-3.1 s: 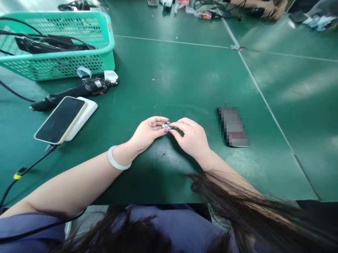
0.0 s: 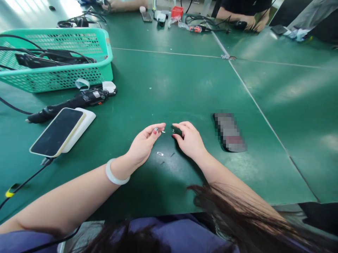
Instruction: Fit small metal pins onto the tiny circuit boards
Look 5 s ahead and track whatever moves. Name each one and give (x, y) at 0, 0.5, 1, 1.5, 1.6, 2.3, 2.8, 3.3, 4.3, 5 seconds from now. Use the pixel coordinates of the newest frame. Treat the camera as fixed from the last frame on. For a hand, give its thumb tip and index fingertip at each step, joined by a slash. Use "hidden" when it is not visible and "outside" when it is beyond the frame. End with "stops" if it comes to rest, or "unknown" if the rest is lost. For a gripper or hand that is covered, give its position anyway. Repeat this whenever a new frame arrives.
tiny grey-blue circuit board module: (158, 131) (158, 131) (162, 138) (165, 140) (165, 140) (166, 141) (166, 141) (167, 141) (167, 141) (163, 138)
small copper-tipped metal contact: hidden (170, 137) (167, 140) (168, 140) (168, 141) (169, 140) (169, 141) hidden hidden (180, 143)
left hand: (160, 129)/(164, 127) (161, 132)/(162, 126) (169, 143)/(168, 131) (169, 145)/(169, 131) (168, 145)/(170, 132) (171, 147)/(171, 132) (170, 146)/(171, 132) (169, 146)/(172, 133) (170, 147)/(168, 127) (167, 139)/(167, 133)
right hand: (174, 134)/(170, 127) (175, 136)/(172, 137) (171, 139)/(170, 143) (170, 140)/(171, 144) (170, 141)/(170, 143) (170, 139)/(168, 140) (171, 139)/(171, 143) (172, 140)/(173, 146) (171, 139)/(169, 142) (182, 141)/(178, 139)

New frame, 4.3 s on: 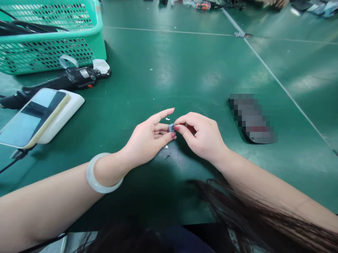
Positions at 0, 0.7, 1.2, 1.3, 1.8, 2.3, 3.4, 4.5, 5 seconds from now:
tiny grey-blue circuit board module: (172, 128) (166, 124) (168, 124) (168, 124) (171, 129) (168, 121) stops
small copper-tipped metal contact: hidden (188, 133) (184, 125) (181, 124) (175, 129) hidden hidden hidden hidden
left hand: (176, 135)/(173, 110) (172, 125)/(172, 118) (169, 123)/(173, 118) (170, 124)/(173, 118) (174, 129)/(174, 123) (166, 119)/(168, 119) (172, 126)/(164, 120) (169, 124)/(162, 118) (168, 124)/(162, 118)
right hand: (177, 126)/(174, 130) (191, 130)/(185, 128) (186, 126)/(183, 126) (184, 126)/(181, 125) (179, 129)/(173, 131) (182, 123)/(175, 121) (178, 116)/(176, 121) (176, 125)/(166, 119) (175, 126)/(164, 118)

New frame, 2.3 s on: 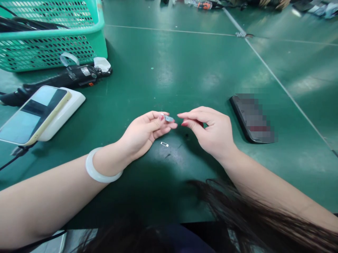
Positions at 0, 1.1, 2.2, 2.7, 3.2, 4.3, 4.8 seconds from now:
tiny grey-blue circuit board module: (168, 119) (168, 120) (166, 120) (166, 120) (162, 115) (151, 109) (160, 113)
left hand: (167, 117)/(168, 117) (173, 124)/(165, 118) (170, 122)/(163, 116) (169, 122)/(163, 116) (165, 119)/(158, 113) (156, 111)/(148, 107) (163, 117)/(155, 110)
right hand: (183, 121)/(176, 120) (179, 115)/(177, 120) (177, 123)/(166, 117) (176, 124)/(164, 116) (183, 118)/(174, 112) (174, 126)/(169, 124) (176, 117)/(168, 120)

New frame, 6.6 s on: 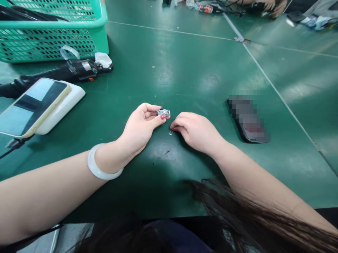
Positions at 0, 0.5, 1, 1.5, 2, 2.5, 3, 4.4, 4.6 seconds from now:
tiny grey-blue circuit board module: (164, 113) (168, 117) (171, 121) (170, 120) stops
slotted silver metal strip: (171, 132) (177, 128) (177, 128) (177, 128) (176, 128) (175, 128) (172, 122) hidden hidden
left hand: (168, 115)/(161, 111) (172, 120)/(166, 112) (176, 123)/(174, 117) (176, 124)/(173, 115) (174, 124)/(170, 111) (172, 123)/(170, 114) (174, 126)/(172, 118) (174, 125)/(172, 115) (174, 125)/(173, 114)
right hand: (177, 126)/(172, 131) (188, 129)/(185, 133) (177, 122)/(176, 124) (175, 123)/(175, 121) (178, 128)/(177, 127) (182, 125)/(180, 130) (178, 120)/(174, 125) (176, 123)/(172, 120) (175, 122)/(172, 119)

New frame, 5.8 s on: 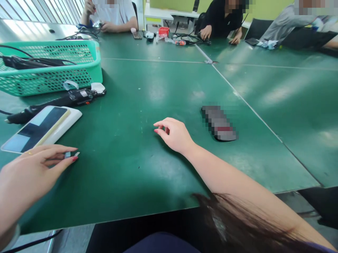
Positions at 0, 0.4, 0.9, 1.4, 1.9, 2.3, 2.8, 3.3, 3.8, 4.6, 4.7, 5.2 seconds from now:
tiny grey-blue circuit board module: hidden hidden hidden (131, 121) (138, 125) (143, 128) (147, 132) (151, 134) (150, 135) (145, 127) (146, 128) (149, 132)
small copper-tipped metal contact: hidden hidden hidden (139, 130) (157, 131) (156, 133) (149, 129) (148, 130) (151, 132) (155, 133) (155, 134) (149, 132)
right hand: (156, 130)/(153, 127) (155, 129)/(152, 128) (155, 130)/(152, 129) (162, 131)/(155, 129) (167, 131)/(157, 129) (164, 130)/(161, 133) (155, 130)/(155, 128) (153, 133)/(153, 136) (151, 132)/(153, 136) (161, 133)/(159, 134) (161, 132)/(160, 135) (158, 130)/(156, 135)

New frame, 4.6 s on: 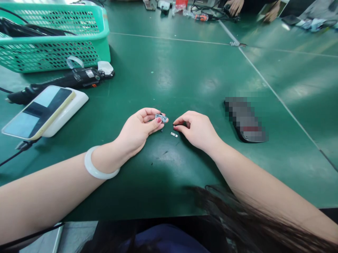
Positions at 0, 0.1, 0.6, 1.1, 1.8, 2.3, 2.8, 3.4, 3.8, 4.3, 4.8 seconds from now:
tiny grey-blue circuit board module: (161, 118) (162, 119) (165, 124) (166, 126) (165, 125) (166, 127) (164, 121) (160, 117) (163, 121) (164, 122) (162, 119)
small bent metal pin: (162, 131) hidden hidden hidden hidden hidden hidden (165, 128) (169, 122) (170, 123) (171, 126)
left hand: (164, 118)/(160, 114) (166, 119)/(160, 116) (170, 129)/(167, 119) (172, 132)/(166, 122) (171, 130)/(166, 122) (171, 131)/(166, 122) (168, 121)/(164, 118) (165, 120)/(162, 111) (170, 126)/(165, 117) (170, 125)/(166, 117) (165, 119)/(163, 115)
right hand: (177, 126)/(175, 127) (177, 125)/(175, 128) (176, 122)/(174, 128) (170, 123)/(172, 127) (174, 123)/(172, 127) (174, 124)/(171, 128) (177, 122)/(177, 126) (167, 125)/(166, 129) (171, 121)/(171, 125) (170, 122)/(170, 123) (174, 135)/(174, 135)

